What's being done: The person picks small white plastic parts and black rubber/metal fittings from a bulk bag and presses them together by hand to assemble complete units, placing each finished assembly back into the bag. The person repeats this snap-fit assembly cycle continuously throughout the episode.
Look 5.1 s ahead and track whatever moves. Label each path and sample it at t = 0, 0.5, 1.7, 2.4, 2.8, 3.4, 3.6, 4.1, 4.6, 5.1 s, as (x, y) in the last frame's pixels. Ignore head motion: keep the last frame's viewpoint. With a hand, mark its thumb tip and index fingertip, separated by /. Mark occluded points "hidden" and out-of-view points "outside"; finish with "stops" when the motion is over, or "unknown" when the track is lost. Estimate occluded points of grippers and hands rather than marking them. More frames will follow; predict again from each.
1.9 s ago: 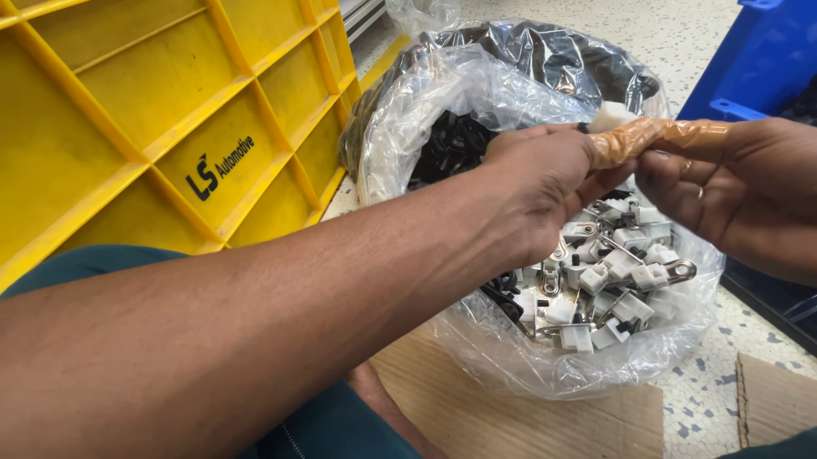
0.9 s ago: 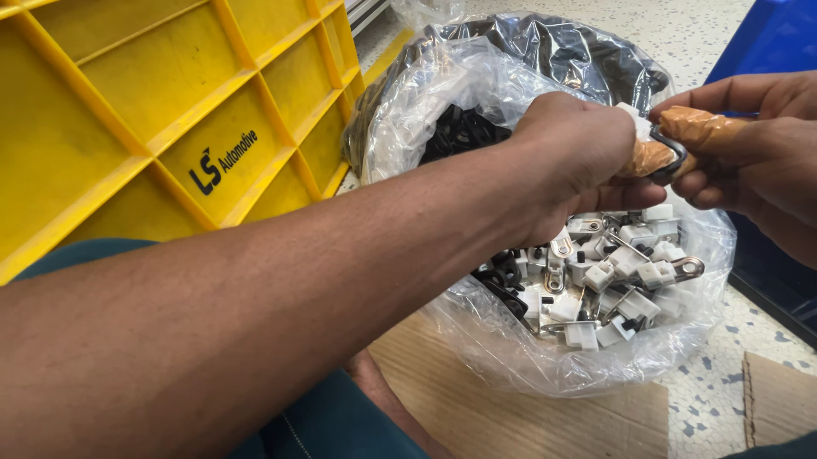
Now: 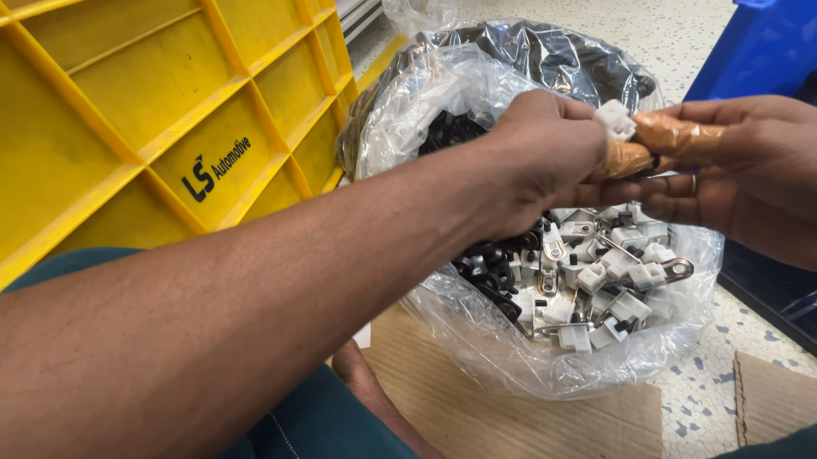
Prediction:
black rubber cover: hidden hidden (480, 190) (520, 175) (536, 192) (531, 131) (539, 121) (604, 137) (590, 122) (589, 132)
white switch with metal tab: hidden hidden hidden (562, 200) (576, 167) (582, 144) (590, 123) (598, 176) (612, 95) (600, 88)
left hand: (622, 156)/(612, 142) (508, 234)/(517, 209) (505, 180)/(510, 186) (513, 169)/(511, 179) (524, 174)/(524, 192) (533, 148)/(538, 148) (535, 136)/(547, 140) (580, 152)/(598, 112) (580, 106)/(594, 126) (572, 109)/(585, 94)
right hand: (672, 112)/(631, 133) (613, 170)/(620, 147) (576, 294)/(532, 259) (550, 216)/(559, 186) (562, 197)/(547, 155) (579, 165)/(573, 137) (600, 138)/(578, 119) (623, 152)/(597, 162) (615, 118)/(611, 90) (630, 116)/(606, 116)

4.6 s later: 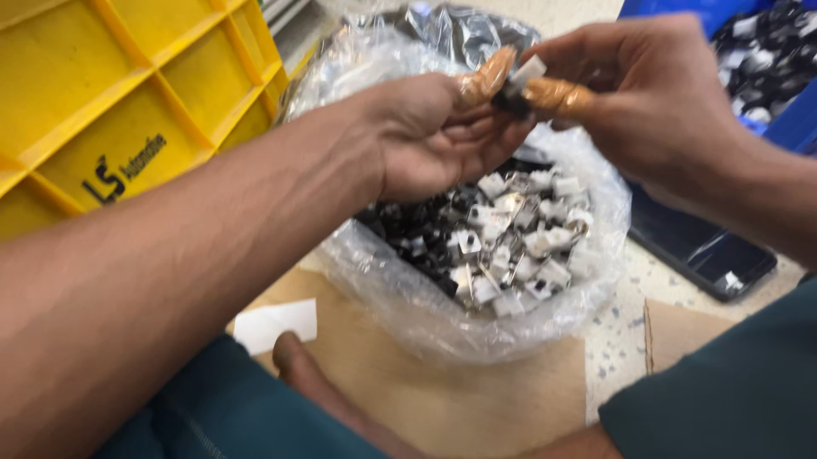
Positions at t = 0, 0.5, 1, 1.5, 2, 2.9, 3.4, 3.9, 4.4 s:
black rubber cover: (511, 99) (511, 109) (526, 141) (551, 123) (568, 147) (553, 139) (544, 134) (572, 141) (589, 144)
white switch with metal tab: (527, 73) (517, 66) (529, 111) (557, 94) (576, 118) (496, 100) (514, 89) (532, 103) (556, 95)
left hand: (501, 84)/(516, 103) (494, 88)/(506, 72) (522, 108)/(541, 113) (534, 76)/(560, 88) (559, 94)/(573, 114) (525, 116)/(523, 120) (548, 102)/(556, 118) (549, 122)/(566, 132) (567, 126)/(564, 124)
right hand: (529, 94)/(525, 67) (544, 92)/(525, 93) (563, 61)/(530, 83) (586, 73)/(553, 78) (576, 60)/(538, 77) (564, 88)/(537, 113) (560, 78)/(535, 112) (568, 92)/(545, 100) (583, 92)/(546, 89)

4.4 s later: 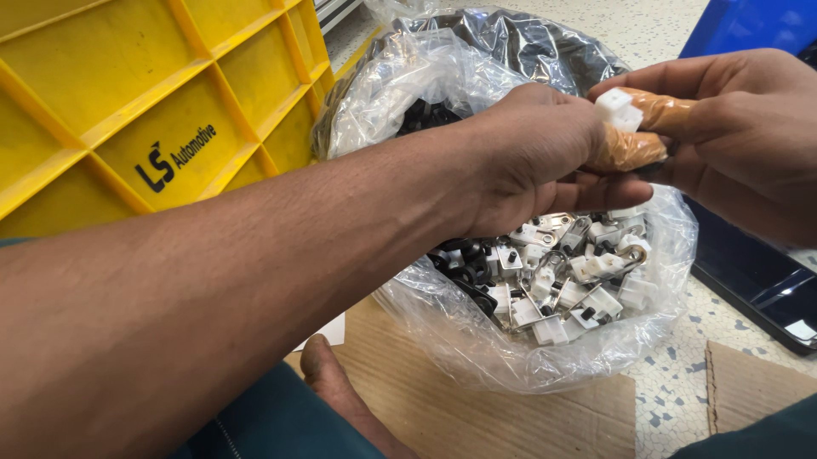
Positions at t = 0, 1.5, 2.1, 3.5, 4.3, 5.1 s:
black rubber cover: hidden hidden (579, 87) (614, 116) (594, 124) (596, 145)
white switch with metal tab: hidden hidden (631, 66) (618, 158) (612, 95) (620, 122)
left hand: (631, 145)/(624, 142) (526, 181)/(525, 181) (586, 80)/(588, 65) (589, 132)/(599, 95) (578, 109)/(597, 126) (583, 113)/(600, 127)
right hand: (649, 109)/(606, 104) (551, 291)/(538, 269) (663, 94)/(625, 95) (625, 124)/(589, 135) (624, 104)/(623, 84) (653, 99)/(625, 99)

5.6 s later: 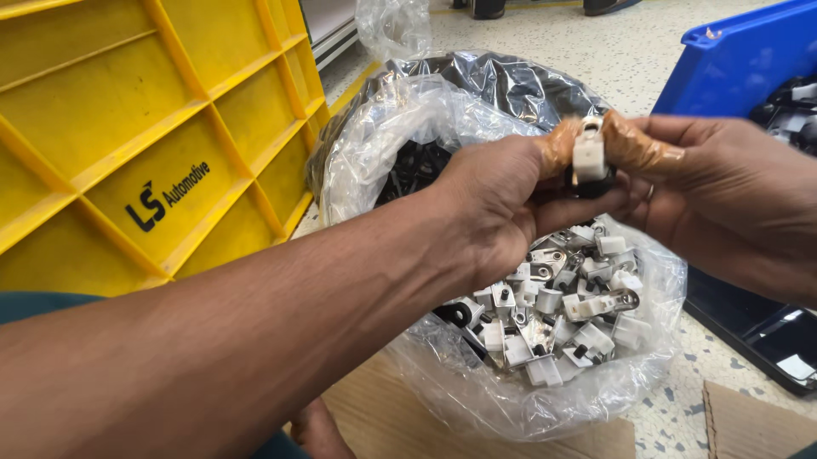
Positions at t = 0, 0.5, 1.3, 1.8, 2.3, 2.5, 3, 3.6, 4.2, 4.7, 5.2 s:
black rubber cover: (590, 186) (631, 186) (628, 216) (618, 198) (608, 180) (623, 176) (642, 195) hidden hidden hidden hidden
white switch with metal tab: (588, 153) (638, 155) (638, 185) (593, 119) (567, 139) (583, 139) (601, 153) hidden hidden hidden hidden
black rubber cover: hidden hidden hidden hidden hidden hidden hidden hidden (527, 203) (561, 154) (561, 167)
white switch with metal tab: (591, 306) (591, 306) (591, 306) (591, 306) (591, 306) (591, 306) (591, 306) (591, 306) (591, 293) (622, 118) (590, 157)
left hand: (587, 139)/(605, 154) (617, 127)/(631, 146) (617, 165)/(620, 184) (595, 118)/(587, 145) (589, 163)/(604, 177) (603, 164)/(615, 178) (614, 184)/(619, 188) (494, 152)/(496, 152) (500, 206)/(529, 204) (534, 150)/(557, 163) (539, 147)/(553, 160)
right hand: (620, 125)/(584, 142) (655, 111)/(604, 127) (634, 133)/(590, 139) (633, 138)/(607, 152) (620, 138)/(589, 158) (638, 141)/(612, 151) (627, 130)/(590, 147) (688, 87)/(647, 84) (599, 293)/(583, 267) (652, 118)/(633, 102) (606, 169)/(600, 132)

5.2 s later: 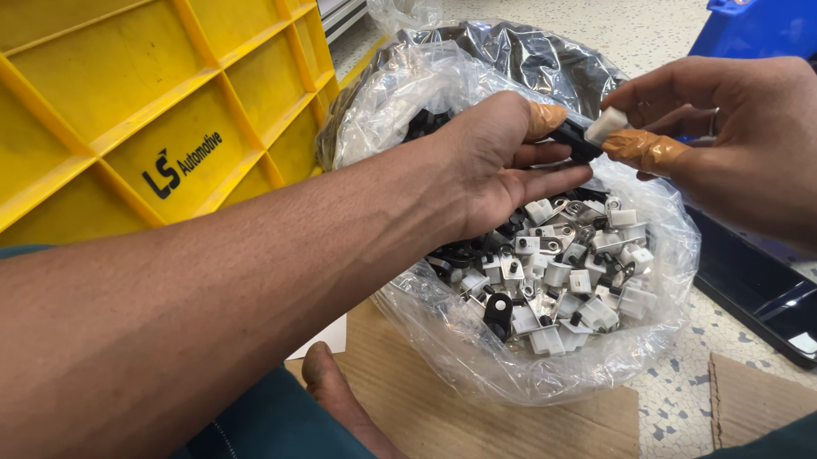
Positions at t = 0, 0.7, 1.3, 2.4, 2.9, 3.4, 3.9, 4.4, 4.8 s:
black rubber cover: (574, 140) (635, 100) (610, 146) (616, 153) (644, 155) (653, 172) (608, 152) (600, 159) (621, 167)
white switch with metal tab: (606, 126) (628, 145) (625, 102) (617, 123) (654, 125) (670, 142) (623, 129) (557, 121) (587, 124)
left hand: (553, 120)/(567, 134) (585, 110)/(601, 87) (592, 129)/(600, 131) (607, 105)/(625, 126) (628, 99)/(650, 121) (638, 119)/(653, 139) (610, 101)/(617, 144) (592, 147)/(606, 155) (612, 150)/(622, 164)
right hand: (622, 142)/(617, 104) (658, 122)/(619, 119) (643, 117)/(636, 95) (657, 82)/(616, 117) (676, 71)/(620, 103) (676, 77)/(623, 104) (647, 102)/(599, 123) (624, 123)/(590, 148) (633, 124)/(603, 136)

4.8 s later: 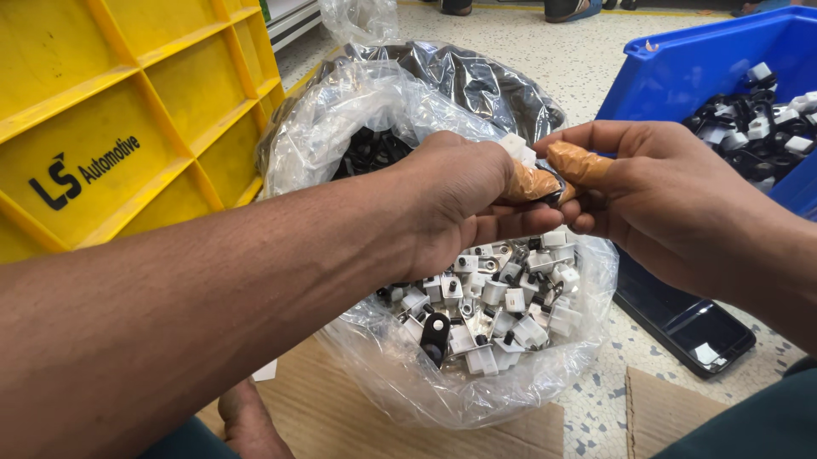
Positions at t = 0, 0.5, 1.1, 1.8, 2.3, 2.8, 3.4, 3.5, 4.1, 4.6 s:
black rubber cover: (551, 191) (569, 202) (548, 171) hidden hidden hidden hidden hidden hidden hidden
white switch with metal tab: (517, 152) (535, 154) (518, 136) hidden hidden hidden hidden hidden hidden hidden
black rubber cover: (434, 337) (434, 337) (434, 337) (433, 346) (454, 159) (497, 137) (510, 127) (515, 126) (550, 124) (527, 163)
white switch with metal tab: hidden hidden hidden hidden (520, 323) (562, 125) (545, 142) (549, 136) (553, 170) (545, 137)
left hand: (542, 175)/(552, 189) (557, 187)/(564, 201) (536, 170)/(541, 177) (452, 326)/(431, 295) (469, 129)/(463, 145) (507, 123)/(516, 131) (505, 148)/(514, 125) (502, 148)/(509, 130) (530, 145)/(543, 117) (525, 142)/(536, 163)
right hand: (562, 152)/(538, 161) (563, 144)/(525, 159) (599, 113)/(549, 155) (539, 210)/(526, 189) (497, 355)/(485, 322) (590, 119)/(553, 125) (578, 158)/(557, 142) (563, 149)/(539, 143) (574, 150)/(541, 146) (556, 151)/(554, 120)

